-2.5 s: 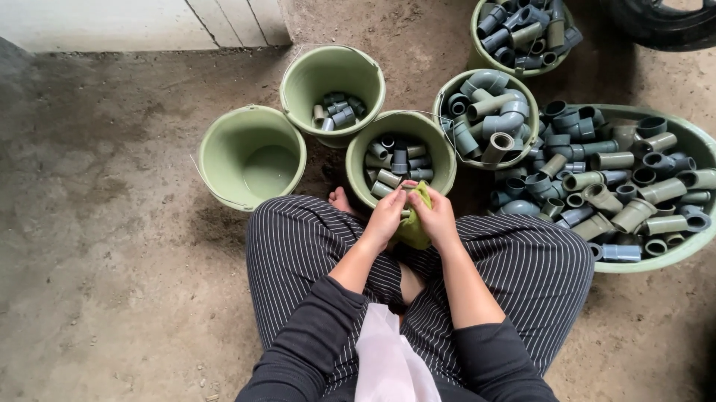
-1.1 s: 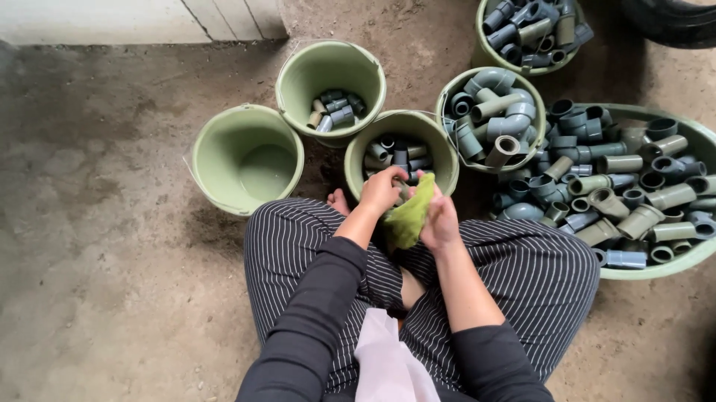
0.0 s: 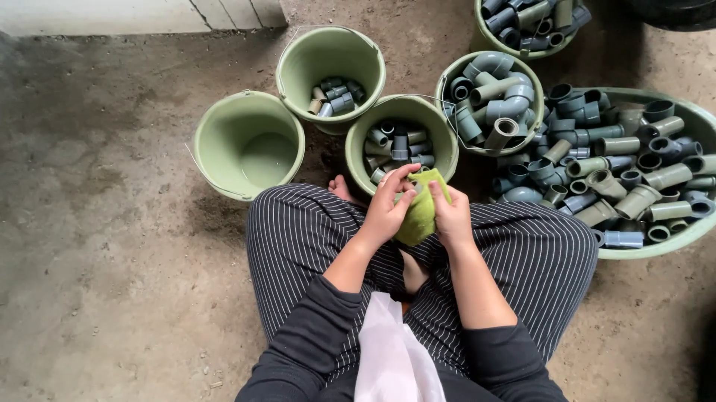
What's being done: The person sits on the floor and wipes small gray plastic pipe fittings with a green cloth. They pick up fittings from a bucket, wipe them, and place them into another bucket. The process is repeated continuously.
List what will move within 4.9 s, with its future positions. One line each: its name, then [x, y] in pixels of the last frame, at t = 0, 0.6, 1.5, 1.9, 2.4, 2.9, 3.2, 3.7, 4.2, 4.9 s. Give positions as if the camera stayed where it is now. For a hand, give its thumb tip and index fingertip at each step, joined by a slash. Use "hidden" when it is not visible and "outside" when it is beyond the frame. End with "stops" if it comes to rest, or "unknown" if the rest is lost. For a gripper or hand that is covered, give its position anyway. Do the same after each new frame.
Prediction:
green cloth: [421, 209] [414, 212] [409, 213] [408, 213] [410, 208] [418, 199] [414, 195] [407, 205] [423, 207] [412, 207]
olive-gray pipe fitting: [407, 188] [406, 188] [402, 190] [402, 183] [403, 175] [386, 171] [400, 182] [392, 190] [404, 196] [406, 192]
left hand: [415, 191]/[420, 164] [412, 187]/[420, 160] [398, 181]/[388, 148] [390, 174]/[385, 144] [409, 181]/[407, 174] [377, 167]/[396, 164] [405, 181]/[415, 182] [380, 170]/[386, 181] [411, 195]/[407, 187] [386, 172]/[411, 191]
right hand: [430, 180]/[423, 195] [411, 189]/[412, 204] [392, 225]/[396, 183] [418, 208]/[414, 208] [417, 203]/[415, 200] [429, 195]/[428, 183] [401, 206]/[421, 170] [405, 199]/[404, 189] [432, 178]/[419, 186] [388, 218]/[419, 166]

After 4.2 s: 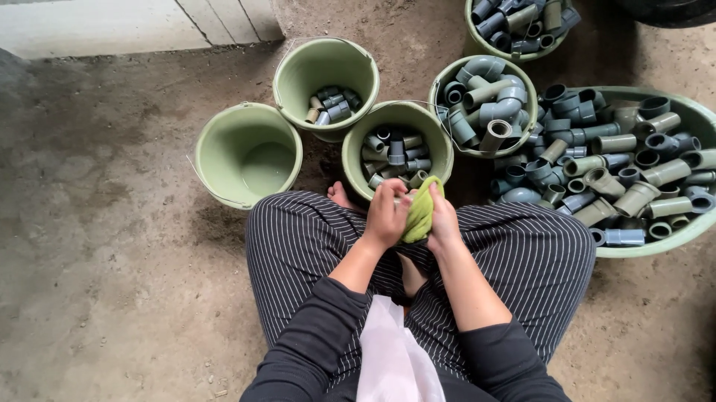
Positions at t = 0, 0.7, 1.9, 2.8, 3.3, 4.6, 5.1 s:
olive-gray pipe fitting: [403, 201] [403, 196] [390, 186] [319, 91] stops
left hand: [407, 199]/[403, 191] [382, 177]/[408, 195] [383, 172]/[396, 172] [391, 183]/[378, 173] [392, 192]/[390, 193] [415, 210]/[419, 186] [417, 203]/[413, 175]
right hand: [429, 182]/[416, 191] [385, 223]/[414, 170] [425, 182]/[420, 176] [446, 178]/[435, 183] [425, 189]/[430, 179] [425, 181]/[419, 188] [425, 181]/[420, 194]

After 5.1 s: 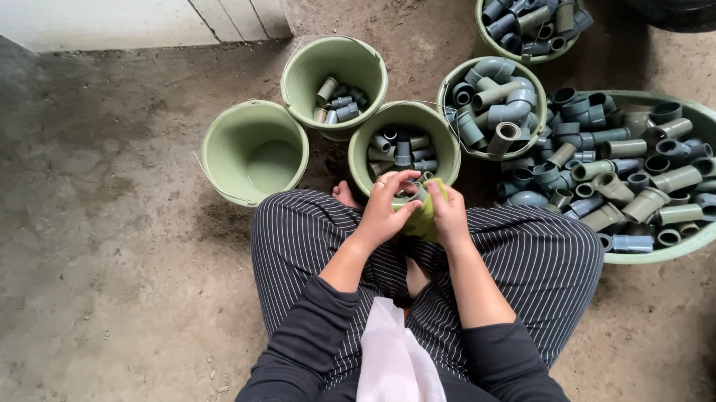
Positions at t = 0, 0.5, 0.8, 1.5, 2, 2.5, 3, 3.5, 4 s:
gray-green pipe fitting: [418, 194] [421, 194] [426, 191] [408, 186] [407, 204] [406, 206] [404, 208] [405, 204] [409, 181]
left hand: [423, 203]/[419, 175] [418, 194]/[414, 166] [418, 190]/[421, 192] [402, 179]/[411, 182] [412, 199]/[413, 219] [412, 203]/[405, 209] [400, 185]/[413, 199] [398, 177]/[406, 183] [404, 180]/[390, 163]
right hand: [431, 181]/[426, 194] [435, 181]/[429, 193] [441, 176]/[435, 185] [442, 204]/[454, 183] [415, 199]/[418, 196] [416, 190]/[415, 213] [417, 206]/[412, 211] [422, 193]/[418, 207] [441, 183]/[422, 175]

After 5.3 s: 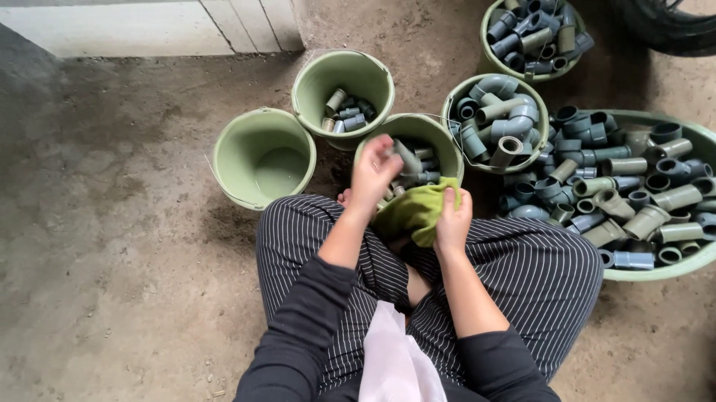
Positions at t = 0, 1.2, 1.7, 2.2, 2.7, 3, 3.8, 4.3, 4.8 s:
green cloth: [416, 211] [438, 170] [458, 170] [424, 179] [421, 193] [425, 206] [429, 195] [431, 209] [428, 197]
gray-green pipe fitting: [405, 156] [334, 117] stops
blue-gray pipe fitting: hidden hidden hidden hidden [391, 156] [400, 164] [421, 200] [434, 201] [431, 201]
green bucket of small fittings: [407, 164] [407, 164] [407, 164] [407, 164] [417, 178] [424, 189] stops
left hand: [400, 158]/[388, 138] [440, 186]/[427, 140] [444, 196]/[438, 163] [383, 180]/[386, 175] [395, 174]/[396, 166] [412, 173]/[402, 173] [424, 203]/[438, 196] [432, 208]/[436, 188] [432, 213]/[431, 185]
right hand: [453, 188]/[449, 190] [443, 179]/[470, 142] [466, 183]/[481, 186] [438, 198]/[438, 188] [435, 214]/[427, 219] [429, 229]/[429, 215] [430, 194]/[449, 177] [457, 178]/[440, 195] [450, 182]/[435, 177]

